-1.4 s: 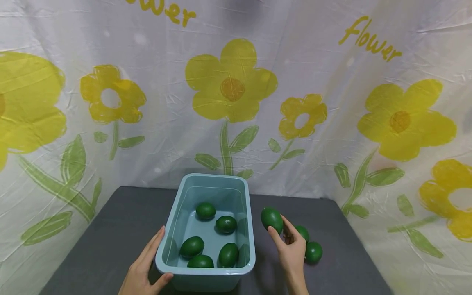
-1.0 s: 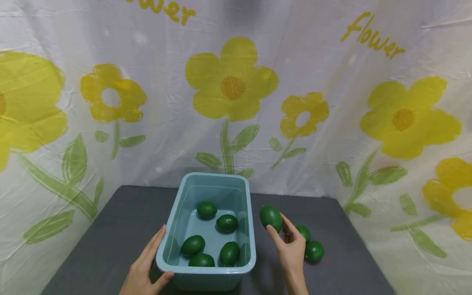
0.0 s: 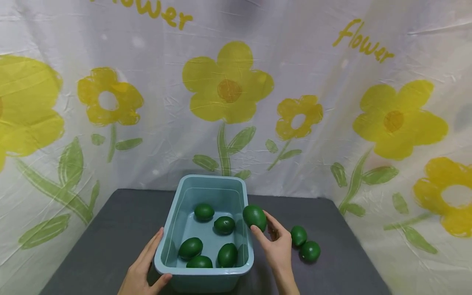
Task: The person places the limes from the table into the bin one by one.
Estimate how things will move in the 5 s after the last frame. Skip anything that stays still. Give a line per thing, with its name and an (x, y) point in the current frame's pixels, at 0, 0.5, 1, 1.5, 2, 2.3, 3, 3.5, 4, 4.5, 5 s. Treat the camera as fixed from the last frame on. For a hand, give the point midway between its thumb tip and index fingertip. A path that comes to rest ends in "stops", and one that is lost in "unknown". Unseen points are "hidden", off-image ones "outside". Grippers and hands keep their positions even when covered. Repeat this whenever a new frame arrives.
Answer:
green lime: (254, 218) (244, 220) (238, 220) (198, 224) stops
right hand: (252, 216) (241, 218) (236, 219) (241, 220) (253, 218) (264, 219) (287, 224) (294, 229) (300, 236) (301, 239) (305, 246)

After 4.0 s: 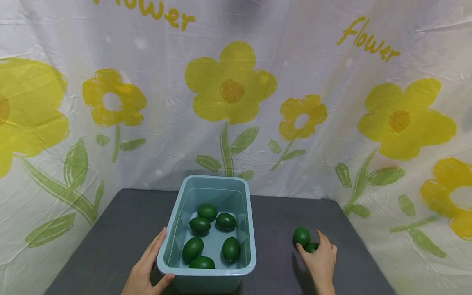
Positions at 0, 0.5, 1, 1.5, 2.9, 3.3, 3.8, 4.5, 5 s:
green lime: (312, 248) (312, 248) (313, 250) (316, 252) (298, 239) (291, 238) (285, 234) (277, 226) (270, 223)
right hand: (303, 237) (305, 241) (309, 248) (312, 251) (294, 234) (287, 231) (282, 227) (273, 221) (267, 217)

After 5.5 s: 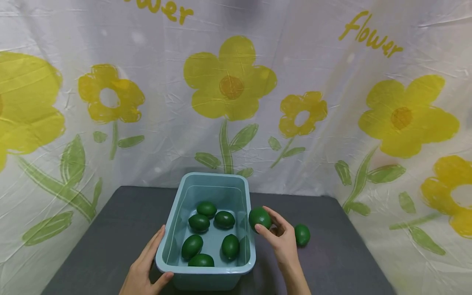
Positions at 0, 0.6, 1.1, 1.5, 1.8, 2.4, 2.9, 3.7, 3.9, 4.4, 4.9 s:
green lime: (260, 219) (241, 218) (237, 223) (228, 242) stops
right hand: (256, 214) (235, 213) (232, 213) (238, 213) (245, 212) (271, 213) (285, 218) (294, 224) (295, 226) (295, 230) (297, 232)

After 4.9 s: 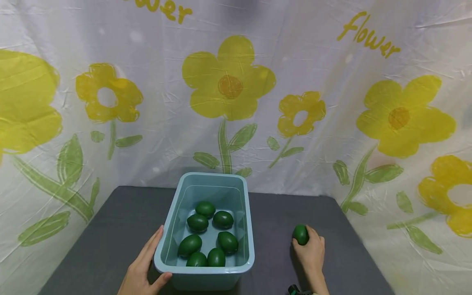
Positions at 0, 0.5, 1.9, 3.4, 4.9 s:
green lime: (300, 234) (302, 234) (294, 222) (273, 218) (217, 239)
right hand: (296, 232) (297, 230) (289, 219) (271, 215) (238, 209)

